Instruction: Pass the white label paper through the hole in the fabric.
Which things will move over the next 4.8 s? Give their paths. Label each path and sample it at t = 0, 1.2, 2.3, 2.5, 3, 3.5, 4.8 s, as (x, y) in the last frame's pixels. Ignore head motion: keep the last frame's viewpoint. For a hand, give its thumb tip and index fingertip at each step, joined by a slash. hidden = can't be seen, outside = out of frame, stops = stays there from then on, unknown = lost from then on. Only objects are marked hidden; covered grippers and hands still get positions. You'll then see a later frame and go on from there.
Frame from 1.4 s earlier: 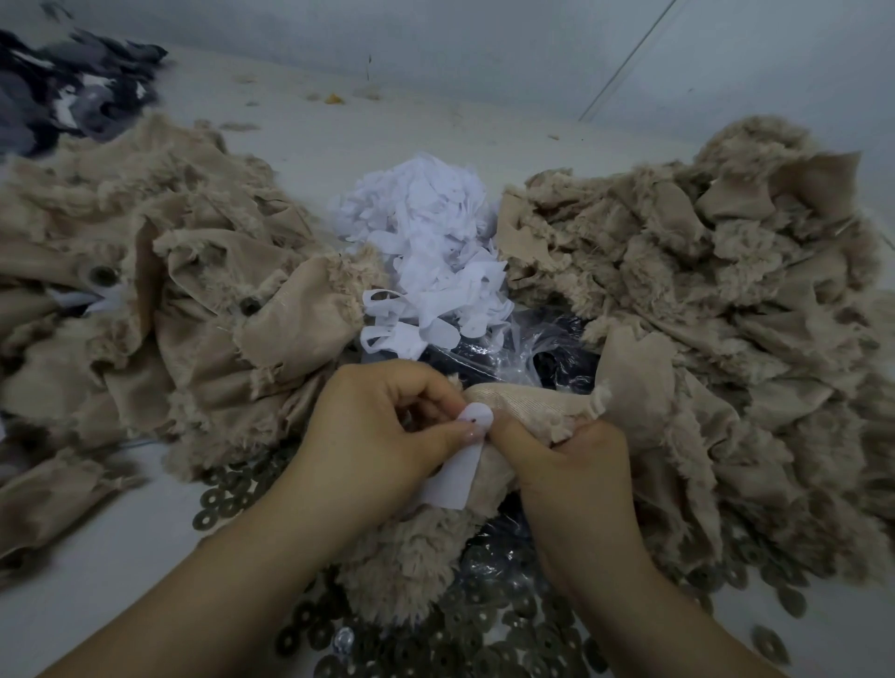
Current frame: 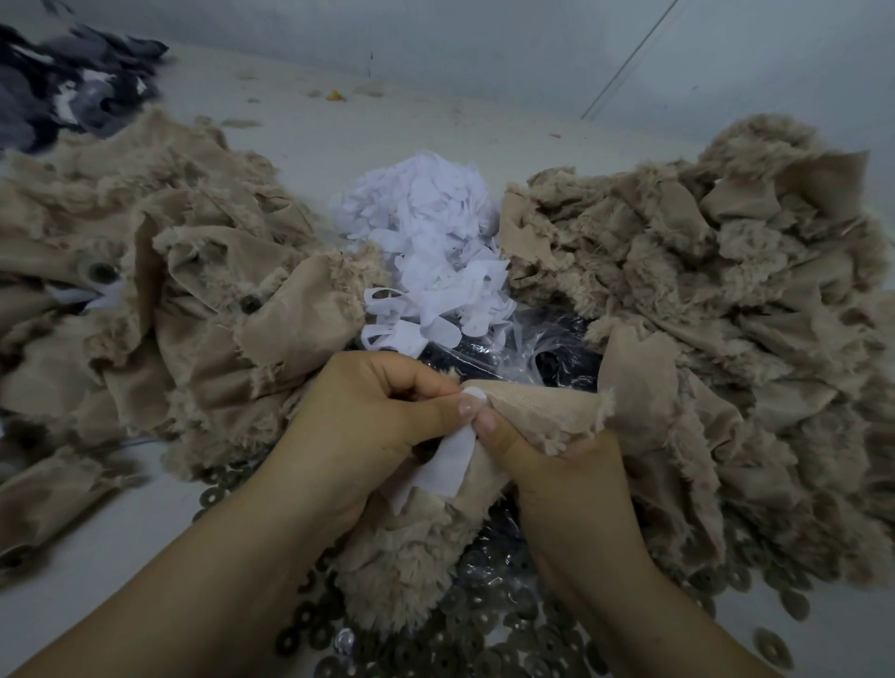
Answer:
beige furry fabric piece: (454, 506) (459, 509) (428, 518) (421, 520) (425, 514) (418, 521) (432, 533)
white label paper: (447, 461) (466, 470) (428, 477) (422, 481) (421, 476) (416, 477) (436, 480)
left hand: (481, 402)/(477, 403) (478, 429)/(486, 423) (328, 460)/(345, 428) (307, 482)/(350, 455) (334, 439)/(367, 432) (349, 410)/(376, 411) (441, 424)/(463, 425)
right hand: (483, 413)/(476, 390) (486, 414)/(493, 449) (472, 423)/(527, 493) (470, 424)/(514, 502) (463, 421)/(501, 470) (462, 424)/(489, 481) (469, 426)/(479, 448)

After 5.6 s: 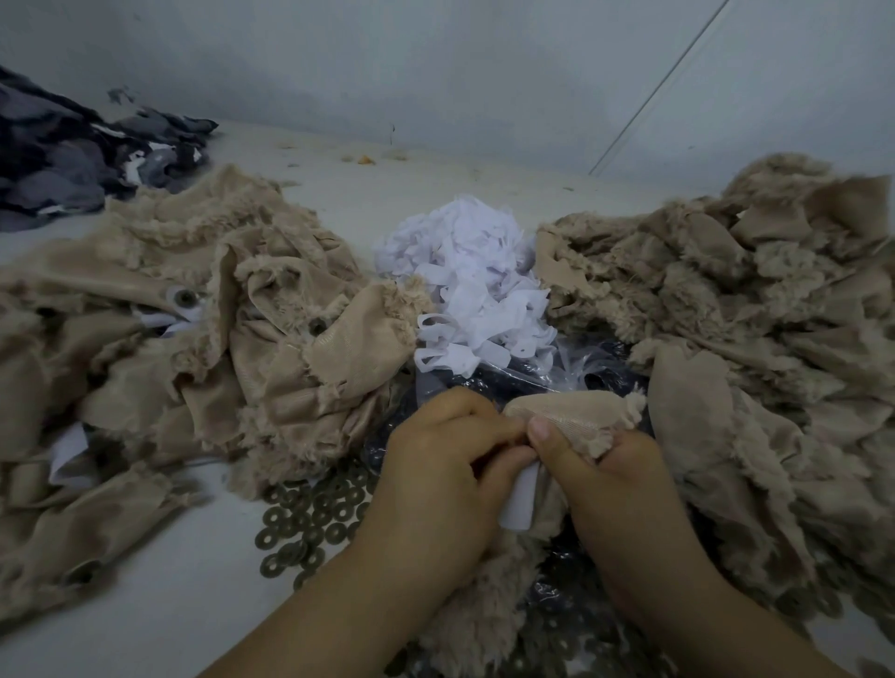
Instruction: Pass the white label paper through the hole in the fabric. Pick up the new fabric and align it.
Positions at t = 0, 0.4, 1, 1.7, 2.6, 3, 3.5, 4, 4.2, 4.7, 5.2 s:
beige furry fabric piece: (517, 538) (529, 532) (515, 536) (529, 440) (371, 284) (356, 323) stops
white label paper: (522, 496) (528, 498) (520, 486) (516, 397) (444, 323) (402, 316) stops
beige furry fabric piece: (702, 426) (702, 426) (702, 426) (702, 426) (702, 426) (715, 378) (645, 390) (543, 491) (541, 508) (531, 489) (546, 484)
dark round washer: hidden hidden (535, 435) (559, 372) (423, 323) (377, 306) stops
left hand: (519, 436)/(523, 418) (524, 437)/(521, 453) (538, 434)/(535, 434) (490, 401)/(539, 367) (403, 377)/(413, 373) (527, 409)/(516, 417) (574, 410)/(568, 394) (470, 364)/(506, 357) (481, 370)/(517, 364) (451, 354)/(464, 355) (464, 352)/(451, 376)
right hand: (535, 414)/(557, 488) (532, 422)/(518, 449) (542, 412)/(522, 426) (470, 488)/(512, 359) (558, 420)/(543, 388) (653, 442)/(654, 418) (569, 385)/(537, 316) (516, 431)/(545, 326) (540, 430)/(529, 342) (559, 398)/(523, 411) (594, 376)/(542, 389)

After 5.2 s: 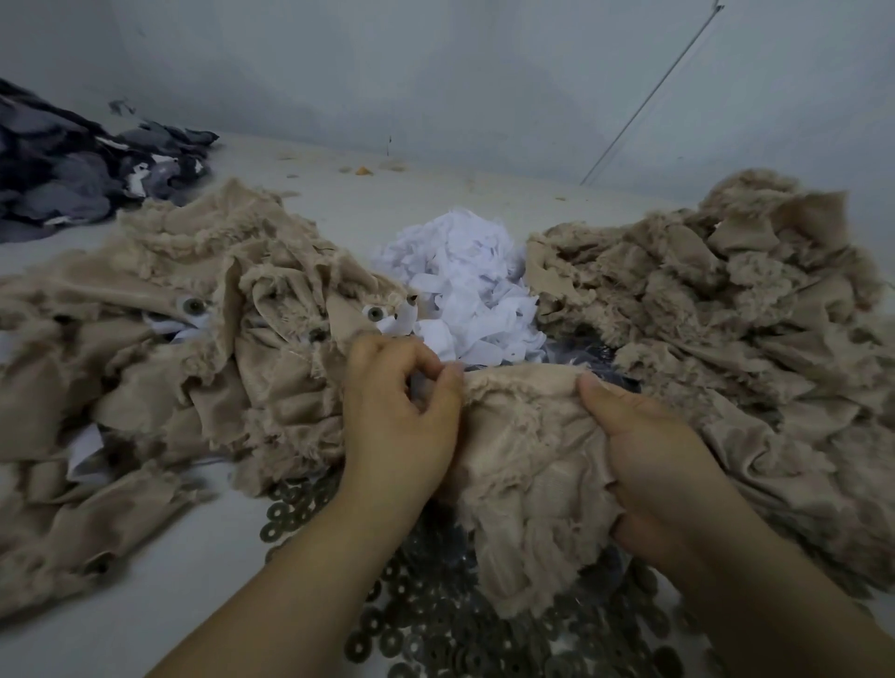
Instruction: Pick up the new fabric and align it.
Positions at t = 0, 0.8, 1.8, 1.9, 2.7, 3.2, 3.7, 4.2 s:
beige furry fabric piece: (531, 475) (506, 448) (520, 458) (520, 459) (527, 473) (522, 458) stops
left hand: (456, 355)/(444, 377) (488, 375)/(476, 425) (492, 375)/(491, 414) (489, 376)/(488, 415) (498, 391)/(488, 449) (493, 386)/(471, 441) (516, 402)/(487, 445) (511, 389)/(486, 443)
right hand: (578, 378)/(530, 390) (530, 418)/(501, 406) (527, 410)/(493, 394) (526, 408)/(489, 394) (558, 388)/(529, 404) (546, 397)/(509, 398) (521, 421)/(504, 416) (532, 413)/(507, 396)

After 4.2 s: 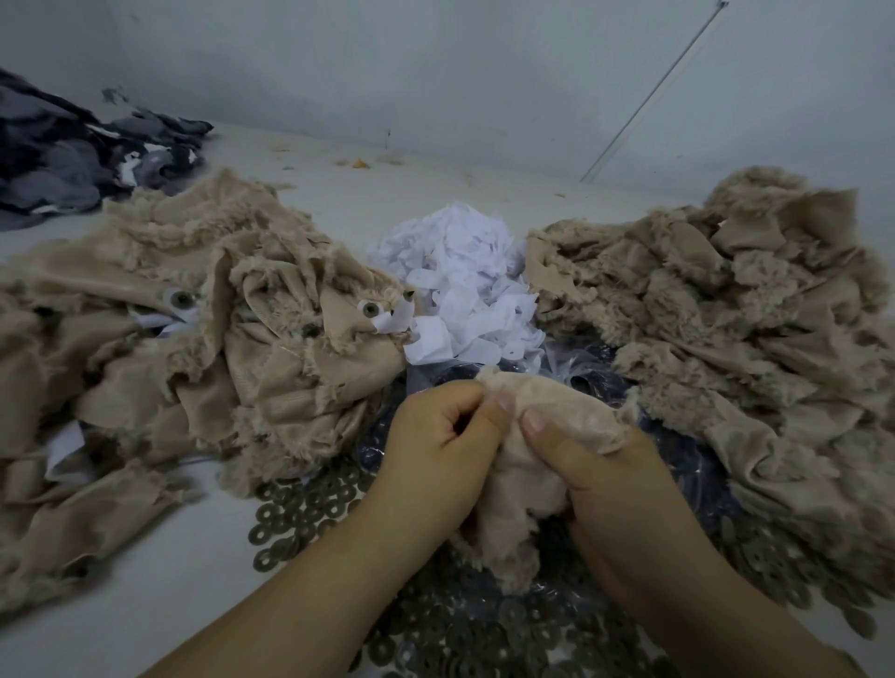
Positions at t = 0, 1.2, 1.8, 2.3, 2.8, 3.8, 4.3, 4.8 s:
beige furry fabric piece: (526, 468) (528, 471) (527, 465) (533, 473) (525, 473) (522, 482) (529, 487) (536, 483)
left hand: (509, 390)/(484, 445) (509, 396)/(504, 431) (521, 406)/(513, 429) (508, 391)/(508, 430) (501, 391)/(498, 433) (503, 391)/(485, 439) (511, 396)/(498, 436) (525, 414)/(508, 431)
right hand: (531, 415)/(506, 396) (544, 393)/(503, 395) (545, 400)/(504, 397) (529, 405)/(495, 400) (516, 419)/(494, 402) (520, 425)/(493, 399) (520, 415)/(484, 405) (528, 415)/(494, 414)

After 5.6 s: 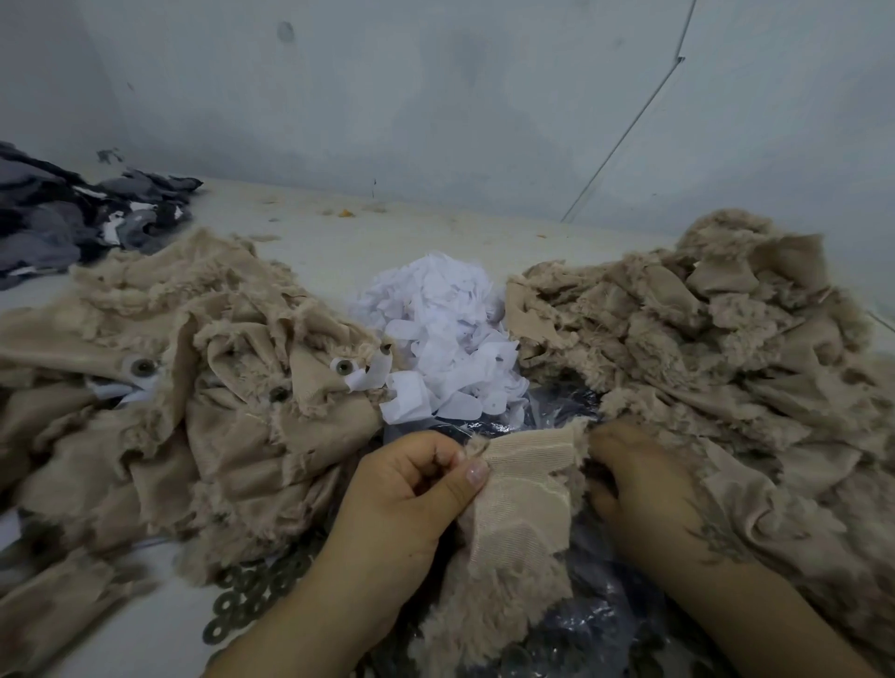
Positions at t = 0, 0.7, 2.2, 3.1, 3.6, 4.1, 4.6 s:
beige furry fabric piece: (517, 538) (516, 535) (524, 555) (524, 558) (522, 552) (500, 602) (497, 588)
small black stud: hidden hidden hidden hidden (507, 492) (481, 528) (490, 514)
left hand: (485, 471)/(475, 492) (488, 472)/(484, 493) (502, 486)/(490, 507) (496, 482)/(484, 513) (488, 484)/(482, 477) (465, 493)/(448, 522) (413, 457)/(435, 454)
right hand: (592, 495)/(575, 471) (596, 464)/(590, 458) (510, 478)/(501, 475) (518, 474)/(511, 468) (511, 483)/(521, 455) (481, 521)/(472, 502) (489, 508)/(482, 498)

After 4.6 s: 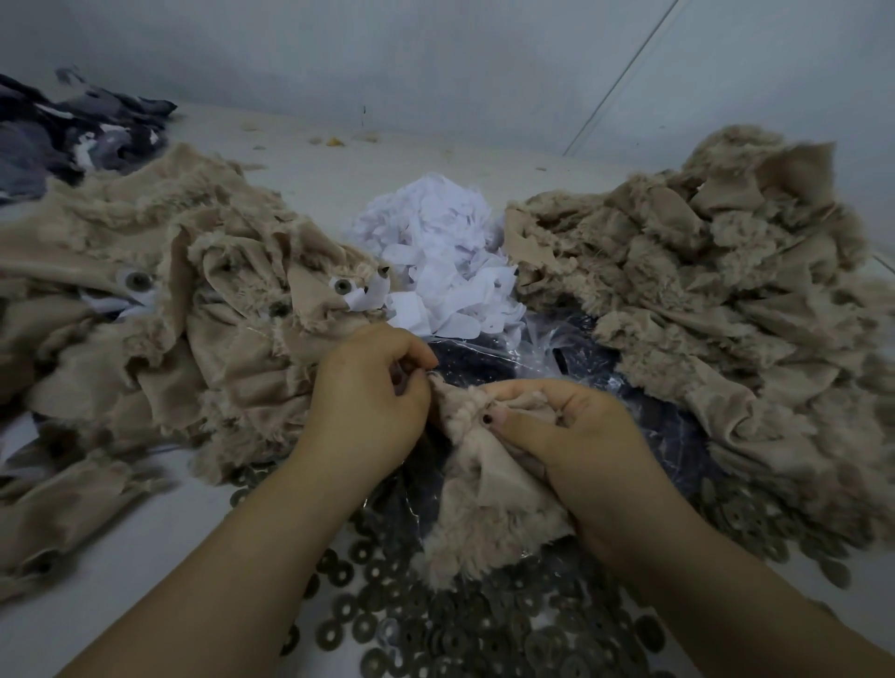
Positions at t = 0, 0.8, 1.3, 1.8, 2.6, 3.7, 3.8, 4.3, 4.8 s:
beige furry fabric piece: (492, 482) (529, 398) (518, 409) (516, 367) (535, 440) (538, 441) stops
small black stud: (487, 418) (566, 357) (544, 372) (536, 379) hidden hidden hidden hidden hidden
left hand: (413, 371)/(435, 364) (661, 575)/(647, 566) (633, 546)/(614, 562) (582, 438)/(593, 431) (510, 389)/(520, 387) (525, 406)/(520, 399) (526, 405)/(521, 395) (518, 400)/(515, 387) (523, 399)/(524, 381)
right hand: (486, 414)/(480, 403) (562, 355)/(566, 358) (549, 364)/(549, 363) (544, 369)/(542, 359) (515, 387)/(516, 369) (519, 380)/(505, 369) (521, 378)/(503, 368) (523, 380)/(500, 369) (523, 365)/(499, 368)

